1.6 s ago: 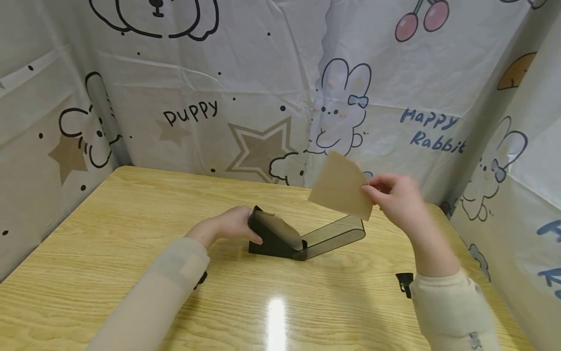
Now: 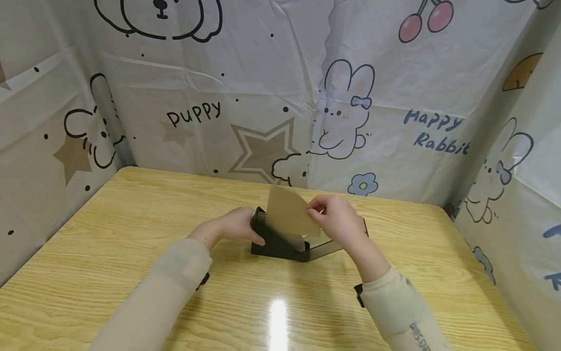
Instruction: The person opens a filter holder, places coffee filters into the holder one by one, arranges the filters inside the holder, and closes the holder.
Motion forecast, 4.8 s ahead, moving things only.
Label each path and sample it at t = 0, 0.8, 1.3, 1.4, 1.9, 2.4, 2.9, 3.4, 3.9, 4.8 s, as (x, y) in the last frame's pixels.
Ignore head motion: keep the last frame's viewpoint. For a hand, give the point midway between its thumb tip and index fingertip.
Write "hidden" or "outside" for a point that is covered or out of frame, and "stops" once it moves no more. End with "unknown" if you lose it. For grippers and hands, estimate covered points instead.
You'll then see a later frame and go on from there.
brown paper coffee filter: (290, 214) (283, 227) (281, 230) (281, 230) (279, 232) hidden hidden hidden hidden hidden
right hand: (300, 211) (290, 227) (286, 231) (286, 232) (285, 234) (325, 213) (333, 219) (300, 214) (282, 219) (274, 223)

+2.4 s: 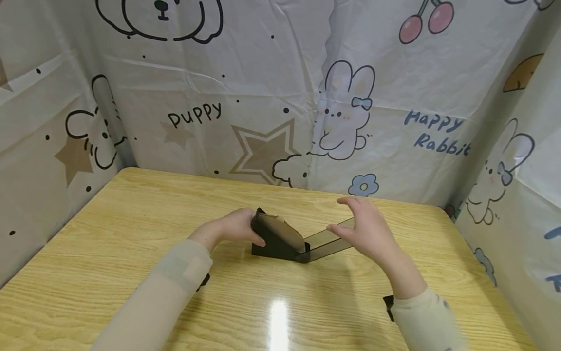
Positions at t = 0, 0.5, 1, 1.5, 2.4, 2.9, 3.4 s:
right hand: (325, 214) (333, 220) (300, 215) (282, 220) (274, 224) stops

